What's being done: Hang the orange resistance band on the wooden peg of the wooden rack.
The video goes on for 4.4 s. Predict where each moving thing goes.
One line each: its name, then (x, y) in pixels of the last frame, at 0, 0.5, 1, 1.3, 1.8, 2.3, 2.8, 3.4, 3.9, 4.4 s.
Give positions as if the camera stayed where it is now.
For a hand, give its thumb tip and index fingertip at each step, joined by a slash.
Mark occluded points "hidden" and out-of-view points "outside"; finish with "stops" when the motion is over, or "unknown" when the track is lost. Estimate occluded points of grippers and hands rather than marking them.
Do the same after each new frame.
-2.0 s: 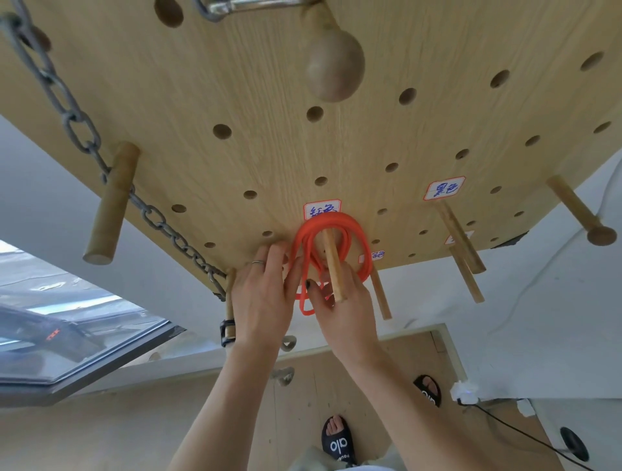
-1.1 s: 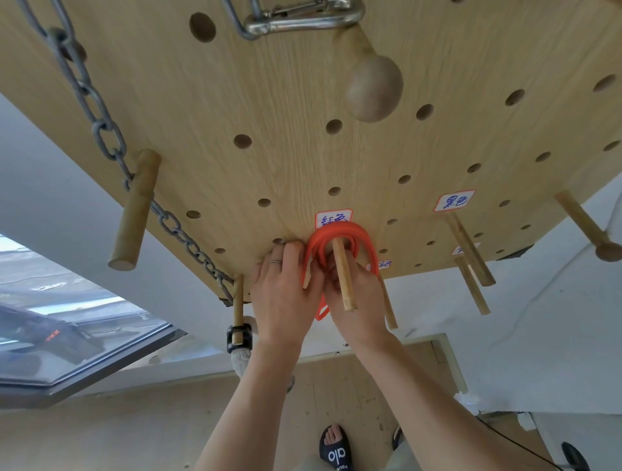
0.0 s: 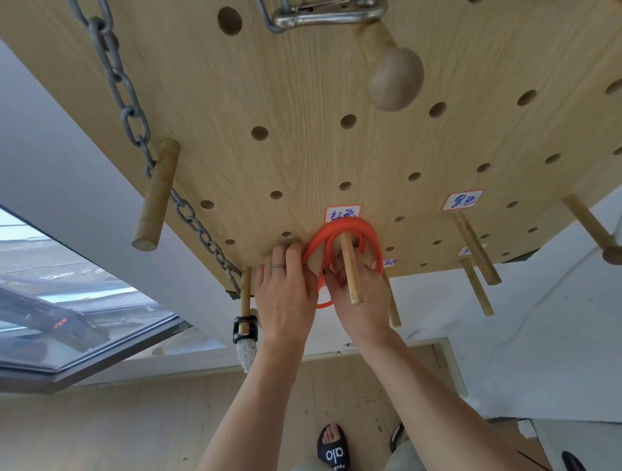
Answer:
orange resistance band: (340, 235) (340, 236) (346, 239) (345, 239) (339, 246) (342, 246) (346, 248) (340, 249) stops
left hand: (308, 264)/(298, 255) (289, 269)/(288, 256) (316, 270)/(308, 261) (319, 260)/(305, 263) (313, 261)/(298, 270) (324, 249)/(312, 247) (331, 246)/(345, 219) (321, 255)/(316, 227) (317, 279)/(300, 271) (310, 277)/(300, 272)
right hand: (329, 263)/(338, 261) (334, 258)/(338, 267) (328, 275)/(330, 265) (327, 275)/(328, 270) (363, 284)/(368, 277) (381, 264)/(384, 260) (381, 257)/(379, 253) (377, 267)/(387, 258) (326, 303)/(327, 284) (314, 306)/(309, 291)

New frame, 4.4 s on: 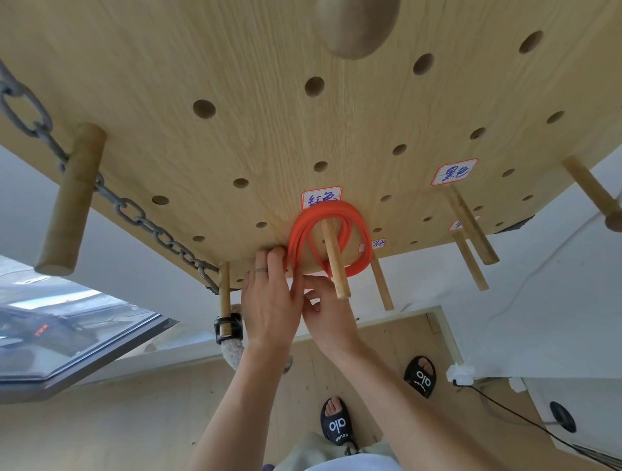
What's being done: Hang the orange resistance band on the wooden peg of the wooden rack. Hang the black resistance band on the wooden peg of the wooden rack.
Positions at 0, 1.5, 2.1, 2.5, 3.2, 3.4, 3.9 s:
left hand: (294, 267)/(283, 262) (291, 271)/(277, 271) (295, 274)/(277, 275) (283, 286)/(274, 283) (290, 356)/(288, 335) (289, 393)/(283, 365) outside
right hand: (302, 296)/(296, 280) (303, 310)/(299, 275) (306, 302)/(301, 275) (310, 310)/(307, 293) (314, 341)/(307, 329) (303, 366)/(294, 352) outside

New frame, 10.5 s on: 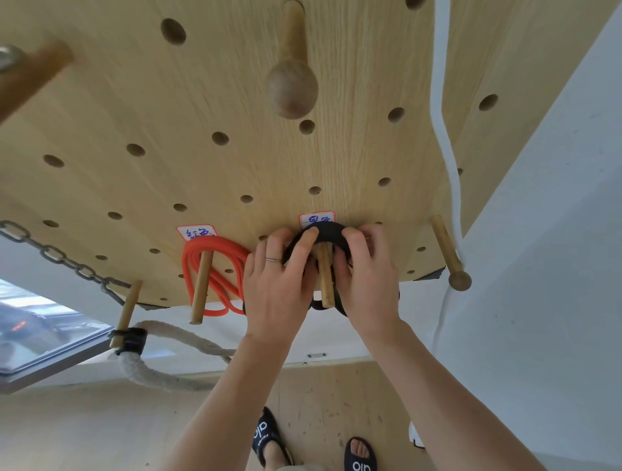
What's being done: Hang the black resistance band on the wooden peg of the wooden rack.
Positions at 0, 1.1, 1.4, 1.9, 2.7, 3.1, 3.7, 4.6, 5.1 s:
left hand: (305, 256)/(305, 229) (322, 274)/(313, 272) (320, 281)/(314, 278) (314, 281)/(316, 277) (319, 282)/(296, 277) (298, 281)/(288, 271) (286, 280)/(282, 273) (288, 286)/(283, 282) (303, 288)/(291, 287)

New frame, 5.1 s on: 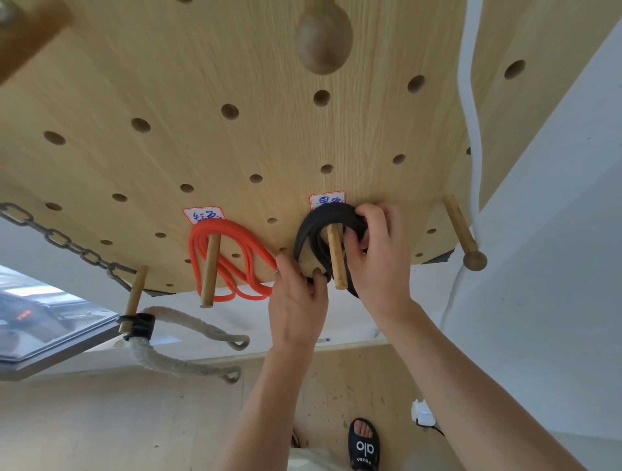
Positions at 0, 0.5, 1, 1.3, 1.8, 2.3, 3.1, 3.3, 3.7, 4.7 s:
black resistance band: (326, 233) (332, 224) (332, 227) (334, 226) (349, 236) (353, 245) (344, 238) stops
left hand: (312, 272)/(300, 271) (319, 238)/(303, 241) (305, 248)/(298, 229) (315, 241)/(328, 209) (325, 226)/(341, 213) (343, 224)/(336, 218) (346, 232)/(339, 213) (344, 232)/(339, 214) (346, 239)/(339, 213) (323, 236)/(340, 211)
right hand: (354, 227)/(359, 214) (348, 229)/(357, 215) (344, 241)/(360, 226) (341, 240)/(357, 232) (340, 253)/(375, 245) (341, 297)/(376, 268) (347, 271)/(349, 258) (333, 264)/(344, 257) (351, 273)/(359, 254) (361, 267)/(369, 256)

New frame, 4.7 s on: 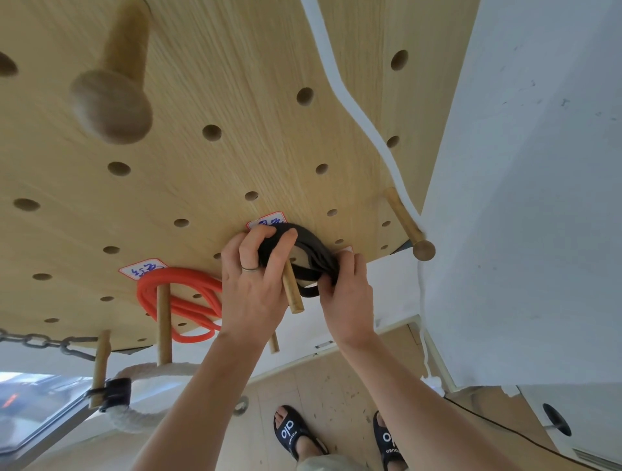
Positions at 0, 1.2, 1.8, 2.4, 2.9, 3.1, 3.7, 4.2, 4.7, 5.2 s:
black resistance band: (302, 253) (303, 252) (305, 253) (303, 255) (297, 253) (295, 252) (289, 249) (286, 248) (286, 249) (286, 260)
left hand: (278, 256)/(285, 230) (274, 261)/(284, 230) (295, 259)/(281, 230) (288, 264)/(282, 230) (268, 283)/(259, 244) (280, 282)/(254, 260) (269, 262)/(252, 236) (257, 248)/(262, 229) (264, 251)/(267, 232) (233, 293)/(237, 281)
right hand: (329, 274)/(335, 261) (322, 285)/(335, 258) (318, 296)/(341, 264) (326, 281)/(334, 260) (313, 290)/(333, 260) (318, 276)/(332, 257) (295, 263)/(312, 239) (294, 244)/(293, 225) (297, 245)/(290, 223) (310, 291)/(318, 280)

